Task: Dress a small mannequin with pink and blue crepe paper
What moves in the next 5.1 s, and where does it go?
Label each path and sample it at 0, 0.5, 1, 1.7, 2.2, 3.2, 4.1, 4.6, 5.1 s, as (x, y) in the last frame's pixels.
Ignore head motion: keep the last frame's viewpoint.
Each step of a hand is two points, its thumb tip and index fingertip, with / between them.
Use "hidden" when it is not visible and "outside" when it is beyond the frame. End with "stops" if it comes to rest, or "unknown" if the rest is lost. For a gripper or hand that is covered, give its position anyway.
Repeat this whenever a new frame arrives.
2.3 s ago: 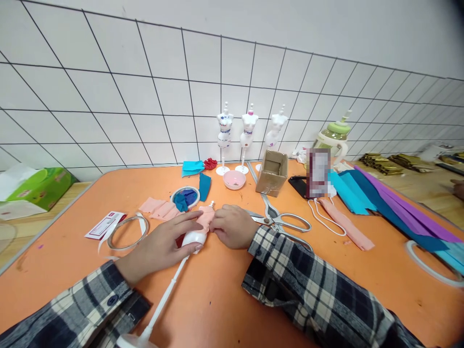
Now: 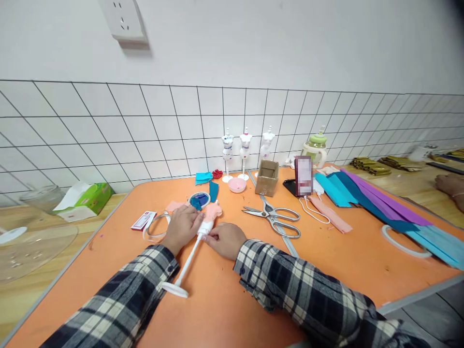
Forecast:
small white mannequin with pink paper bodice: (206, 226) (213, 233) (213, 221) (217, 192) (214, 192) (217, 191) (223, 177) stops
small pink crepe paper pieces: (174, 207) (174, 207) (174, 207) (174, 207) (174, 207) (174, 207) (174, 207) (183, 204) (183, 204)
right hand: (203, 238)/(210, 240) (210, 241)/(197, 235) (210, 248)/(208, 257) (213, 212)/(216, 211) (215, 216)/(214, 212) (216, 215)/(214, 212) (222, 200)/(221, 200) (229, 202)/(229, 190) (217, 216)/(208, 211)

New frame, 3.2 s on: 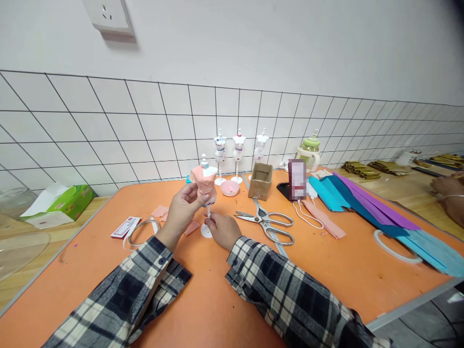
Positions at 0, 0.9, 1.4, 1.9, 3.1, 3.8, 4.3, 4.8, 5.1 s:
small white mannequin with pink paper bodice: (207, 195) (215, 180) stops
long turquoise crepe paper strip: (188, 180) (188, 180) (188, 180) (188, 180) (188, 180) (188, 180) (201, 176) (192, 206) (186, 236)
small pink crepe paper pieces: (163, 214) (163, 214) (171, 207) (170, 209) (180, 201) stops
left hand: (210, 196)/(205, 184) (186, 230)/(188, 220) (184, 220)/(186, 218) (168, 216)/(171, 215) (180, 222)/(182, 218) (186, 194)/(185, 184) (198, 185)/(193, 185) (179, 197)/(185, 198) (187, 231)/(193, 224)
right hand: (207, 220)/(205, 217) (214, 204)/(214, 204) (221, 206)/(222, 194) (208, 222)/(198, 216) (193, 212)/(192, 209) (156, 305)/(149, 280) unknown

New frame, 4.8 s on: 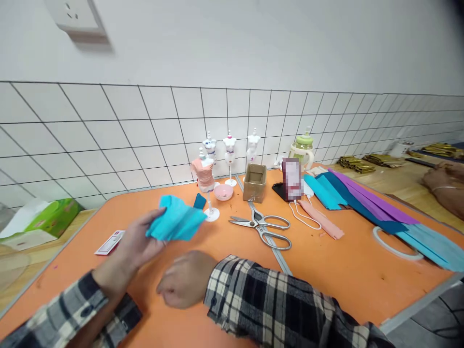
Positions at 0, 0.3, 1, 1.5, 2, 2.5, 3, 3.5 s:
long turquoise crepe paper strip: (176, 220) (174, 249) (186, 242) (190, 272) (195, 259) (193, 263) (201, 250) (187, 259)
left hand: (166, 207)/(172, 208) (174, 246)/(182, 237) (150, 232)/(150, 229) (177, 253)/(173, 223) (198, 250)/(197, 251) (184, 269)/(184, 254) (200, 241)/(197, 236) (193, 242)/(188, 248)
right hand: (161, 299)/(161, 291) (177, 273)/(180, 251) (215, 246)/(220, 236) (217, 265)/(218, 257) (228, 239)/(223, 230) (228, 230)/(226, 216) (228, 221)/(228, 204) (258, 225)/(256, 216)

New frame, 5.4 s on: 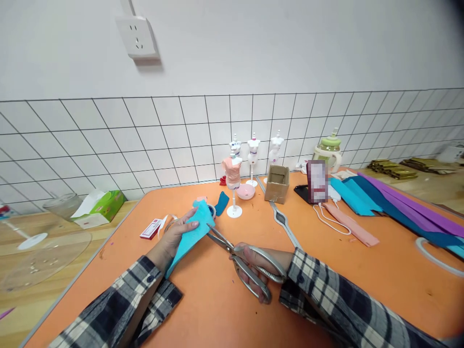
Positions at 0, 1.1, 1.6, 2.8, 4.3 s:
right hand: (244, 247)/(239, 272) (242, 252)/(239, 258) (237, 258)/(239, 256) (238, 253)/(239, 258) (236, 253)/(238, 253)

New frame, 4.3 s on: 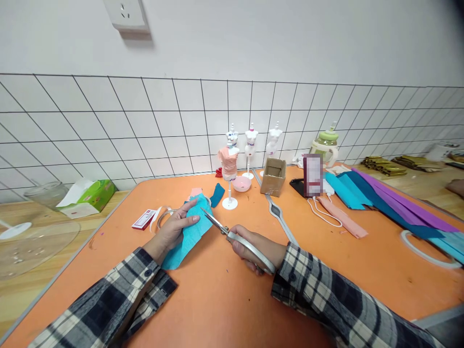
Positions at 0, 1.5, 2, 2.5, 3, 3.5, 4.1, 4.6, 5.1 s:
long turquoise crepe paper strip: (191, 229) (197, 235) (198, 236) (196, 238) (197, 240) (197, 239) (195, 246) (189, 229) (176, 197)
large silver scissors: (237, 241) (236, 241) (237, 239) (236, 238) (236, 238) (236, 238) (234, 238) (250, 216) (248, 222)
left hand: (201, 218)/(201, 197) (205, 220)/(208, 199) (207, 219)/(208, 197) (205, 219)/(208, 198) (207, 222)/(212, 201) (207, 222)/(212, 204) (211, 228)/(216, 218) (193, 200)/(191, 200) (171, 198)/(167, 201)
right hand: (230, 243)/(232, 244) (227, 245)/(230, 244) (227, 240)/(230, 242) (226, 242)/(230, 242) (227, 239)/(229, 243) (225, 240)/(229, 241) (231, 237)/(227, 243) (251, 224)/(248, 210) (249, 229)/(246, 215)

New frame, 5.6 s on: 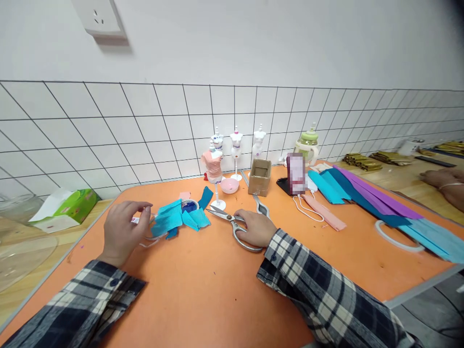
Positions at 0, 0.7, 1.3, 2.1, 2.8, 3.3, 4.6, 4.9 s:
short turquoise crepe paper piece: (196, 218) (199, 235) (203, 231) (217, 237) (212, 242) (215, 238) (216, 232) (216, 232)
large silver scissors: (236, 223) (250, 220) (251, 217) (255, 217) stops
left hand: (149, 208)/(151, 208) (201, 225)/(200, 230) (206, 236)/(201, 220) (197, 248)/(199, 252) (199, 255)/(200, 259) (198, 249)/(197, 253) (212, 250)/(216, 247) (220, 257)/(218, 255)
right hand: (238, 231)/(235, 219) (257, 227)/(250, 210) (258, 216)/(248, 205) (239, 233)/(230, 239) (233, 257)/(223, 240) (240, 246)/(236, 243) (225, 254)/(222, 255) (227, 252)/(224, 251)

